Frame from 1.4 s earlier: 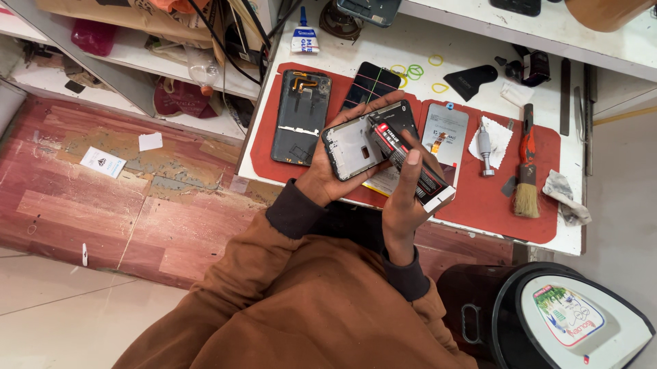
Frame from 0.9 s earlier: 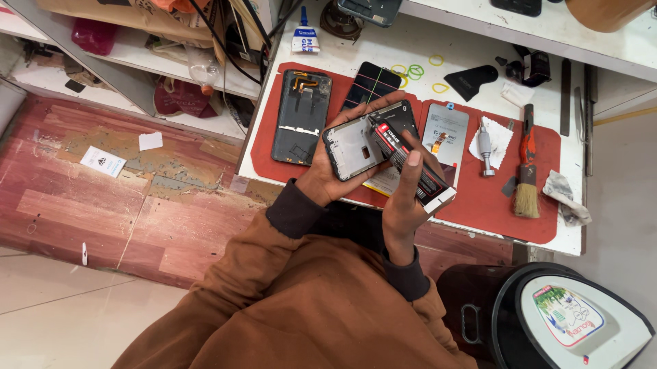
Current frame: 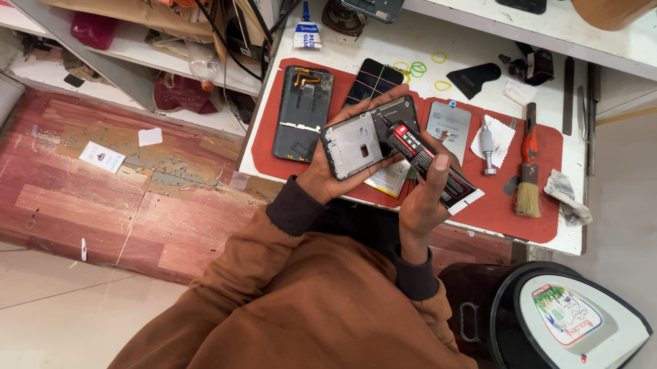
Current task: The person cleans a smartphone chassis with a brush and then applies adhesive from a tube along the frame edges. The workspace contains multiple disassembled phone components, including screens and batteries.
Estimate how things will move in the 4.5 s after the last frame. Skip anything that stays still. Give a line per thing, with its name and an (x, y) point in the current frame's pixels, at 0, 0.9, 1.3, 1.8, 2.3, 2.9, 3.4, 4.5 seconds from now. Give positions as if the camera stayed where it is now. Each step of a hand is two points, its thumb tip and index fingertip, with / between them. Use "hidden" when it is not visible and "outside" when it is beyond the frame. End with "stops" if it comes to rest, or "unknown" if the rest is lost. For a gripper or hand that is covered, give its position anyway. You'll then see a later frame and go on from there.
black and red adhesive tube: (433, 166) (415, 162) (416, 162) (418, 161) (421, 160) (421, 160) (425, 158) (429, 159)
right hand: (443, 161)/(430, 139) (416, 154)/(410, 135) (416, 154)/(409, 135) (419, 153)/(413, 134) (421, 152)/(414, 134) (423, 151)/(418, 133) (426, 150)/(421, 134) (431, 149)/(425, 132)

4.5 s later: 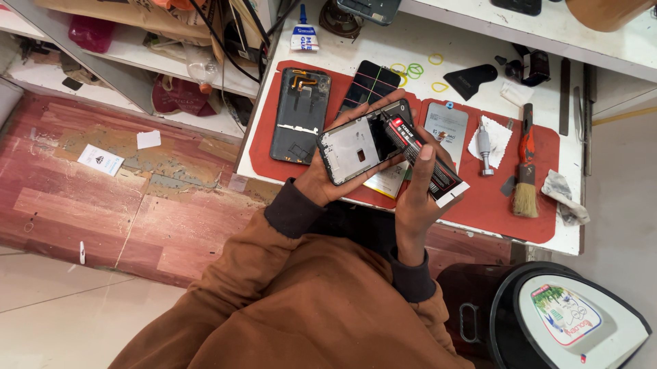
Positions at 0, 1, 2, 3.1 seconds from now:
smartphone chassis frame: (368, 141) (391, 127) (356, 149) (355, 150)
black and red adhesive tube: (426, 160) (479, 159) (443, 167) (412, 161)
left hand: (359, 104)/(399, 93) (418, 141)/(401, 61) (353, 104)/(390, 91) (353, 102)/(391, 85)
right hand: (427, 150)/(421, 133) (507, 172)/(491, 143) (454, 168)/(437, 142) (412, 154)/(407, 134)

